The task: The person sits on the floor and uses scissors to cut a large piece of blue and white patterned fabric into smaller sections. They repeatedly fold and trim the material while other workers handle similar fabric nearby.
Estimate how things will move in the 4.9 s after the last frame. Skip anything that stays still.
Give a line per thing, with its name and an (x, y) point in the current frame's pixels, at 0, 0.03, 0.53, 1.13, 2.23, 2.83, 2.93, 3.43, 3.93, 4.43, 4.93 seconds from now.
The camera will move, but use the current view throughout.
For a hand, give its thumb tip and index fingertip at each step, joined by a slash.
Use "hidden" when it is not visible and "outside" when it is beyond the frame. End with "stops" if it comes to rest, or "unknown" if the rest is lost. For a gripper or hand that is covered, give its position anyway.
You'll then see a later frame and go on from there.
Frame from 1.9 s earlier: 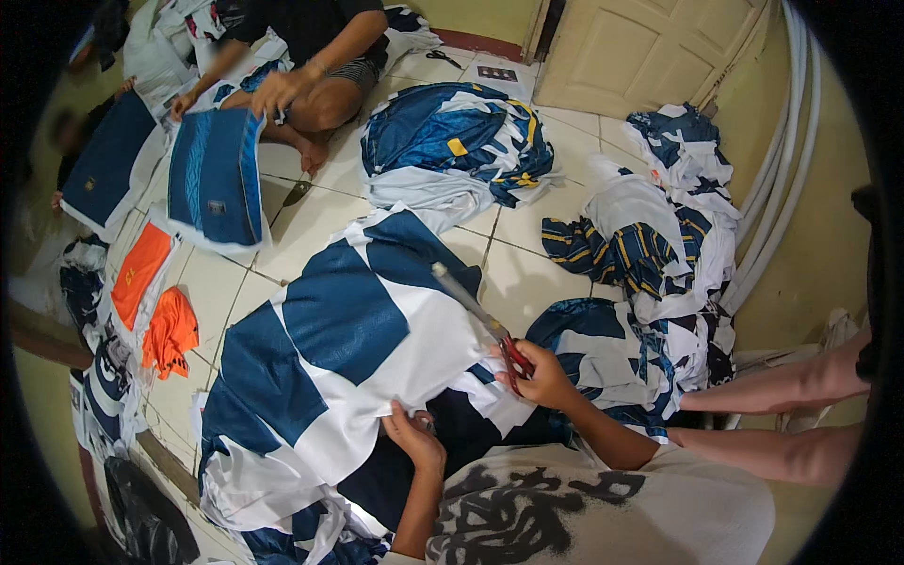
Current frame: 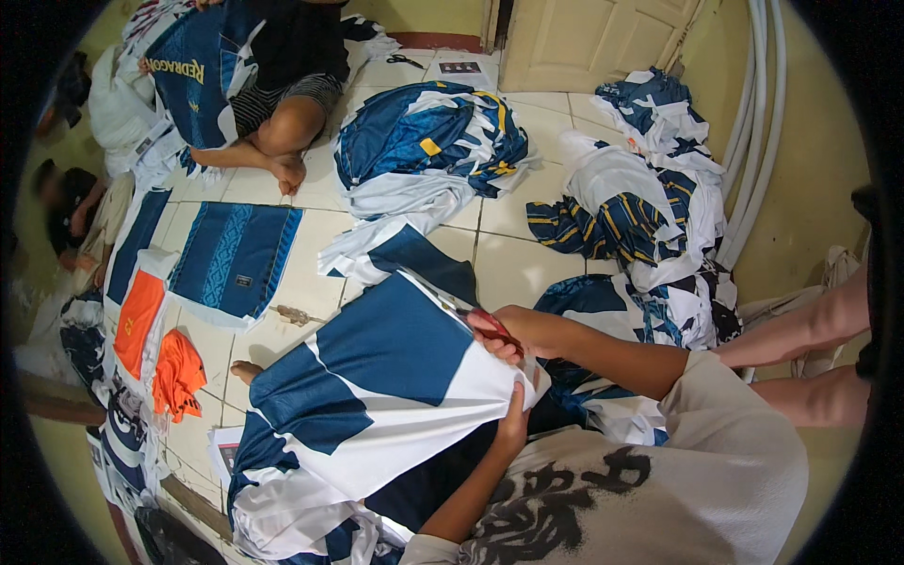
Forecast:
red-handled scissors: (466, 316) (466, 313) (454, 294) (433, 259) (411, 293) (482, 157) (475, 221) (463, 316) (500, 429) (479, 414) (446, 378)
large blue and white fabric sheet: (374, 388) (374, 388) (394, 390) (398, 386) (361, 399) (300, 353) (322, 365) (338, 387) (341, 372) (342, 380) (348, 393)
left hand: (517, 383)/(515, 362) (520, 382)/(518, 364) (562, 397)/(568, 365) (589, 425)/(593, 395) (326, 447)/(347, 412) outside/(191, 552) outside/(232, 548) (413, 390)/(436, 390) (384, 353)/(407, 339) (413, 386)/(433, 358) (436, 395)/(473, 371)
right hand: (469, 315)/(489, 339) (467, 311)/(487, 335) (455, 298)/(472, 323) (424, 256)/(443, 275) (467, 331)/(456, 313) (467, 223)/(468, 199) (481, 279)/(479, 263) (482, 365)/(483, 345) (534, 437)/(529, 462) (488, 420)/(506, 439) (447, 380)/(468, 399)

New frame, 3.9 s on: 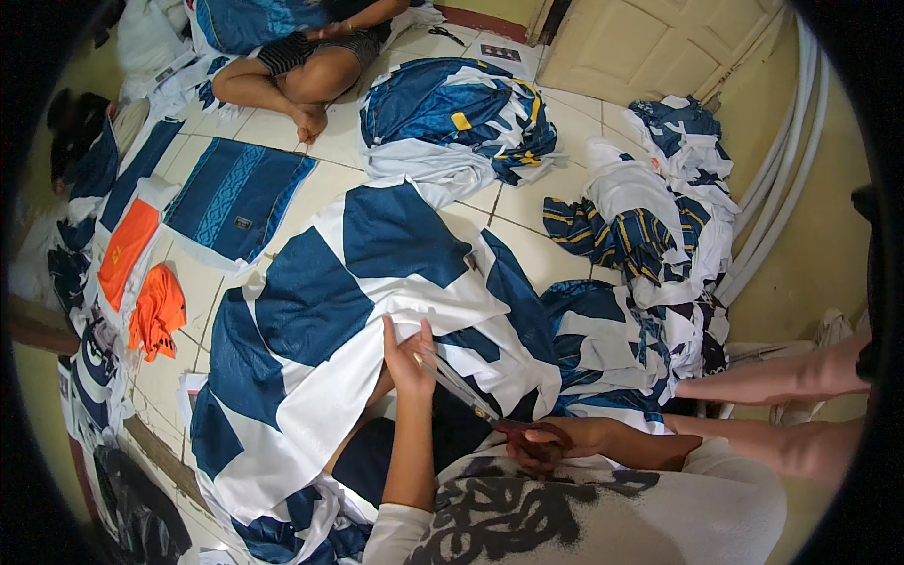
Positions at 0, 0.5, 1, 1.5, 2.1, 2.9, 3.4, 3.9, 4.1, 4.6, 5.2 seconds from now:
red-handled scissors: (492, 418) (472, 398) (446, 355) (413, 294) (407, 253) (395, 194) (422, 409) (346, 40) (456, 5) (449, 299) (487, 407)
large blue and white fabric sheet: (332, 332) (332, 341) (336, 356) (330, 375) (343, 367) (366, 362) (337, 394) (264, 270) (227, 291) (315, 341) (320, 338)
left hand: (380, 319)/(406, 309) (406, 359)/(430, 333) (428, 372)/(470, 353) (470, 370)/(476, 344) (511, 382)/(509, 351) (557, 424)/(570, 396) (543, 412)/(539, 391) (116, 431)/(117, 413) (101, 492)/(98, 471) (299, 492)/(284, 511) (370, 351)/(388, 332)
right hand: (526, 431)/(514, 456) (481, 407)/(494, 429) (447, 358)/(464, 382) (413, 297)/(432, 323) (402, 254)/(421, 279) (385, 191)/(399, 214) (474, 420)/(463, 406) (361, 90)/(365, 71) (422, 56)/(432, 37) (481, 324)/(476, 304) (528, 419)/(518, 441)

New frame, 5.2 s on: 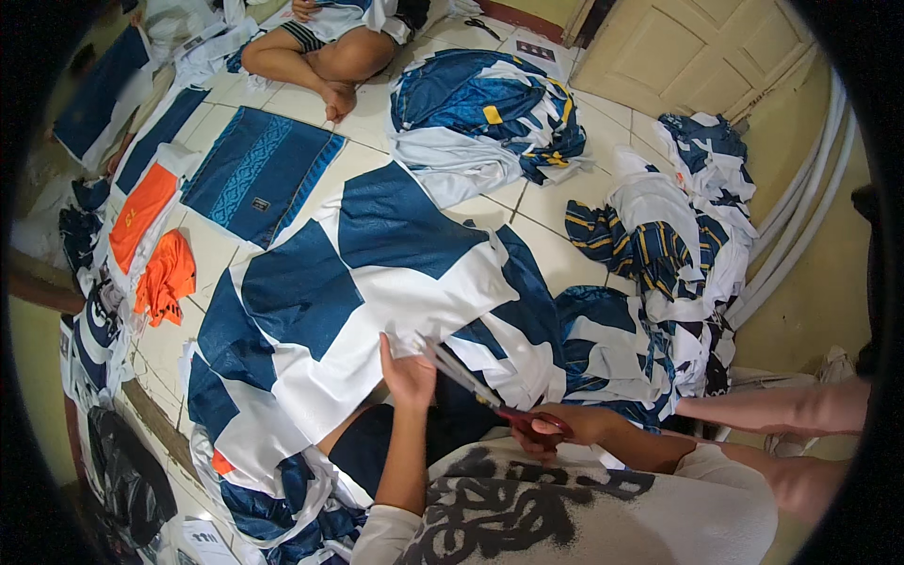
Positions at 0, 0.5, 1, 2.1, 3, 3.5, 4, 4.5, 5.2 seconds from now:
red-handled scissors: (494, 404) (472, 398) (446, 329) (414, 250) (410, 355) (411, 63) (487, 274) (485, 324) (466, 414)
large blue and white fabric sheet: (332, 318) (334, 324) (346, 345) (360, 346) (351, 366) (314, 253) (340, 320) (343, 321) (339, 333)
left hand: (381, 336)/(402, 319) (412, 356)/(435, 331) (448, 368)/(475, 358) (514, 387)/(518, 354) (528, 391)/(527, 374) (145, 398)/(146, 375) (308, 460)/(298, 441) (393, 369)/(407, 366) (386, 369)/(413, 340)
right hand: (534, 421)/(520, 441) (484, 413)/(500, 434) (444, 331)/(466, 354) (404, 244)/(421, 274) (455, 388)/(452, 371) (424, 133)/(431, 108) (487, 308)/(489, 295) (497, 380)/(496, 376) (486, 430)/(489, 456)

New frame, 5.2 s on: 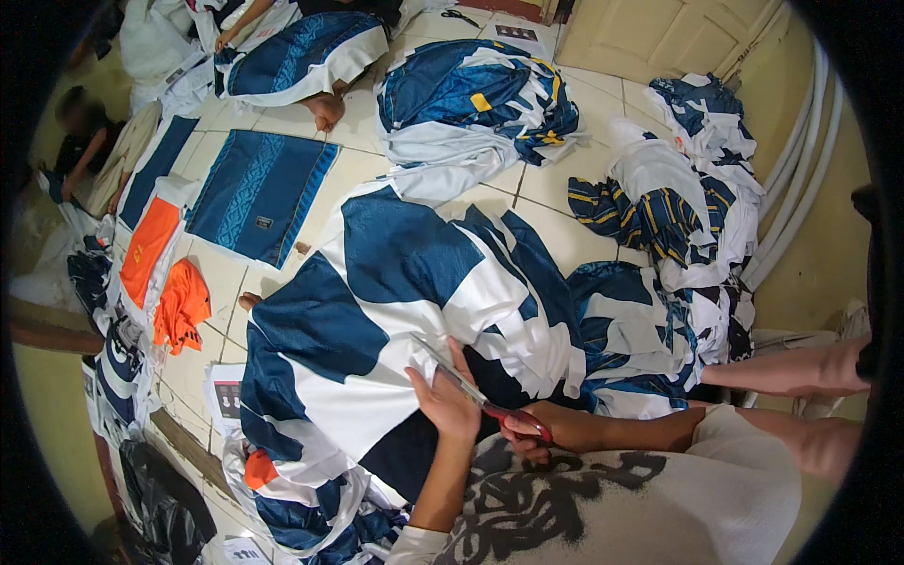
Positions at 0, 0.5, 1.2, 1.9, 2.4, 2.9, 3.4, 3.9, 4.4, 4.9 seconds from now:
red-handled scissors: (486, 405) (467, 377) (416, 289) (405, 237) (407, 190) (433, 302) (336, 201) (400, 271) (598, 128) outside
large blue and white fabric sheet: (353, 339) (360, 354) (363, 366) (385, 361) (401, 353) (371, 387) (357, 305) (267, 400) (373, 325) (425, 227)
left hand: (403, 369)/(427, 337) (439, 376)/(478, 356) (476, 375)/(483, 359) (538, 392)/(535, 358) (531, 395)/(567, 381) (510, 367)/(503, 362) (258, 393)/(268, 369) (239, 479)/(247, 447) (274, 434)/(251, 457) (248, 459)/(242, 450)
right hand: (506, 420)/(513, 445) (476, 381)/(503, 405) (419, 287)/(435, 319) (398, 228)/(413, 258) (396, 177)/(410, 208) (457, 341)/(450, 332) (420, 234)/(404, 216) (399, 376)/(398, 336) (517, 197)/(538, 188) (585, 29)/outside

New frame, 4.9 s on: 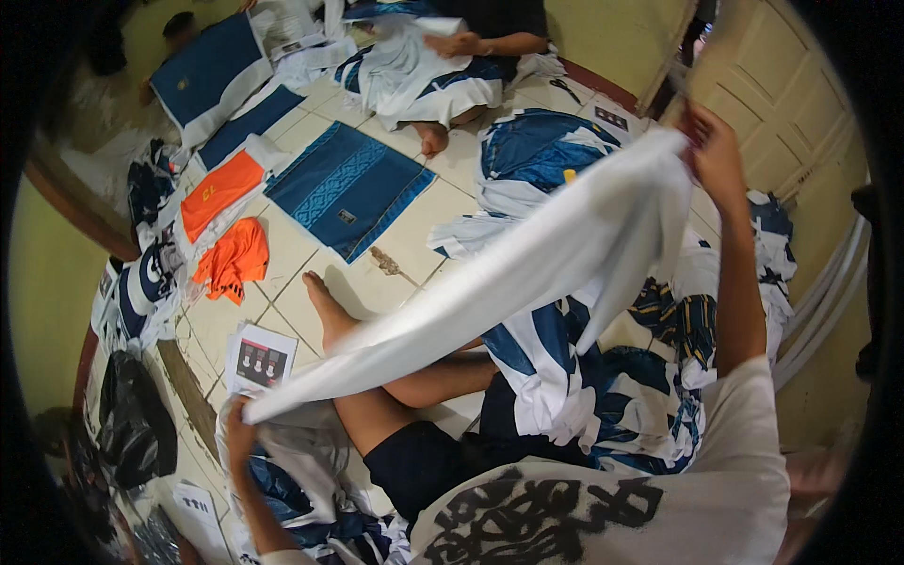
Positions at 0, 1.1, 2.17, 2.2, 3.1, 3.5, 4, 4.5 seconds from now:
red-handled scissors: (686, 99) (518, 353) (537, 424) (536, 424) (506, 315) (497, 301) (493, 286) (504, 237)
large blue and white fabric sheet: (523, 268) (392, 329) (422, 336) (420, 337) (394, 367) (402, 365) (415, 372) (426, 360)
left hand: (253, 419)/(251, 408) (485, 394)/(493, 407) (489, 387)/(519, 371) (489, 389)/(521, 374) (534, 410)/(543, 396) (549, 410)/(550, 387) (577, 436)/(585, 407) (586, 454)/(598, 432)
right hand: (679, 145)/(679, 104) (536, 381)/(544, 358) (555, 441)/(549, 466) (550, 441)/(545, 465) (508, 321)/(516, 346) (499, 295)/(506, 326) (491, 278)/(497, 307) (501, 232)/(505, 258)

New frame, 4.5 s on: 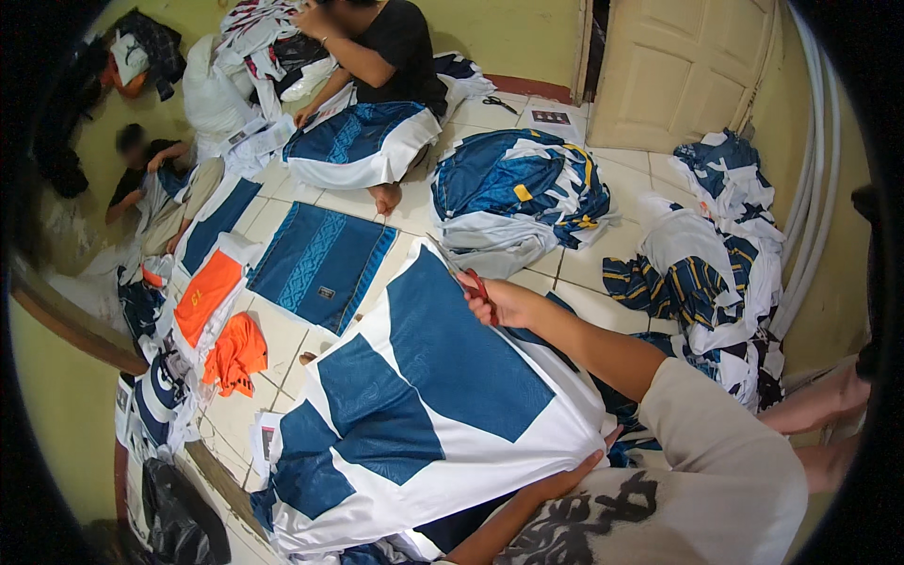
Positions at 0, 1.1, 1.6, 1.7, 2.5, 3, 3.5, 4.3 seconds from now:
red-handled scissors: (463, 277) (558, 275) (588, 73) (601, 138) (536, 336) (525, 453) (522, 446) (465, 384)
large blue and white fabric sheet: (424, 410) (361, 451) (253, 395) (321, 404) (389, 403) (385, 398) (386, 411) (370, 434)
left hand: (601, 456)/(610, 431) (342, 495)/(352, 467) (142, 553)/(140, 537) outside/(171, 555) (465, 420)/(475, 418) (439, 396)/(453, 382) (461, 416)/(480, 390) (497, 416)/(515, 395)
right hand: (458, 274)/(471, 296) (585, 306)/(578, 298) (565, 104)/(568, 98) (581, 167)/(580, 163) (542, 375)/(550, 353) (557, 477)/(543, 486) (542, 444)/(540, 470) (470, 382)/(486, 399)

